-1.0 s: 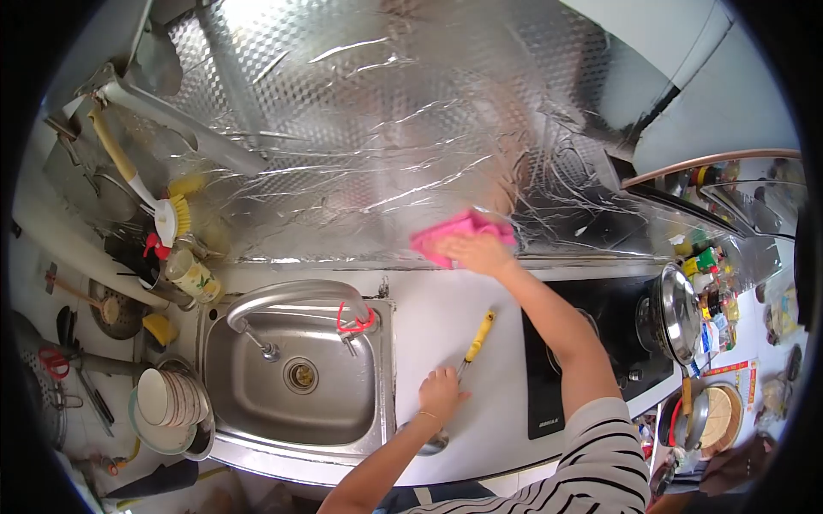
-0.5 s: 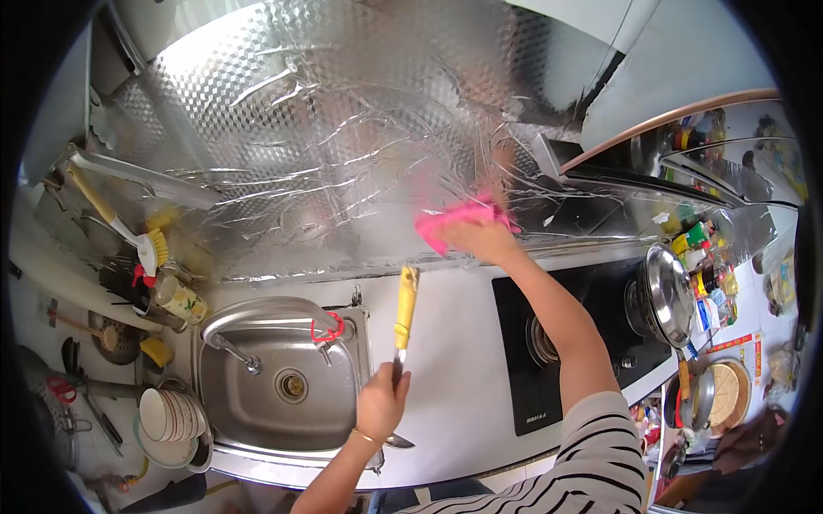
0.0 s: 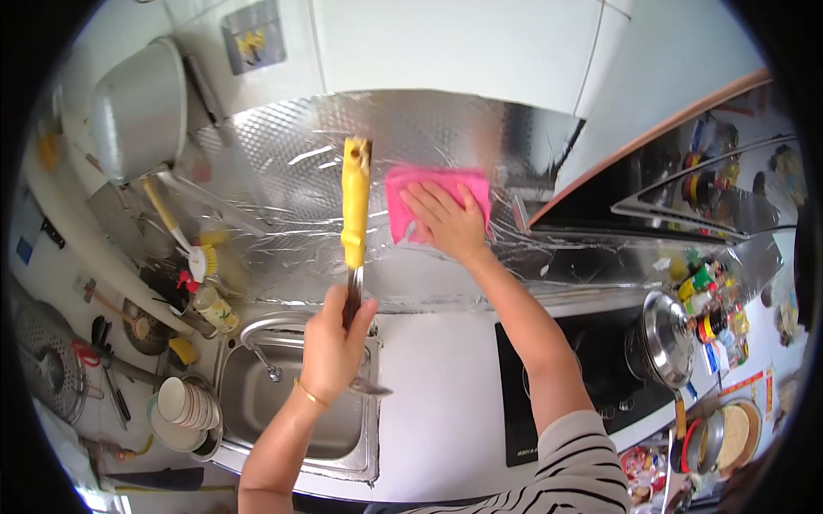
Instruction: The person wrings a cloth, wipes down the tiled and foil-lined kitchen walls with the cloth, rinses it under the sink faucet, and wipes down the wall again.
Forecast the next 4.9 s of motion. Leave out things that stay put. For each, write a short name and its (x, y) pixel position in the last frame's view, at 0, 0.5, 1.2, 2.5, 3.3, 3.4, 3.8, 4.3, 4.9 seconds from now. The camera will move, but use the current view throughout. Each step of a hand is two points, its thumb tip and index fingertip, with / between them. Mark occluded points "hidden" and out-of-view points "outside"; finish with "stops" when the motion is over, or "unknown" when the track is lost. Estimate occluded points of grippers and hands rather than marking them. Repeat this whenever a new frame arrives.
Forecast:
pink cloth: (437, 203) (439, 266) (444, 290) (430, 279) (503, 234) (538, 242) (449, 214) (405, 341) (406, 288)
metal ladle with yellow handle: (355, 280) (275, 179) (273, 178) (281, 174) stops
left hand: (374, 303)/(355, 308) (295, 180)/(282, 194) (290, 184)/(277, 194) (296, 178)/(280, 185) (301, 368)/(289, 349) (306, 403)/(297, 387) (364, 412)/(358, 400) (387, 365)/(376, 342) (331, 458)/(330, 454)
right hand: (424, 224)/(407, 197) (435, 285)/(415, 270) (459, 289)/(441, 268) (448, 276)/(436, 243) (489, 229)/(509, 207) (528, 226)/(555, 219) (436, 224)/(442, 199) (428, 324)/(413, 316) (409, 297)/(407, 281)

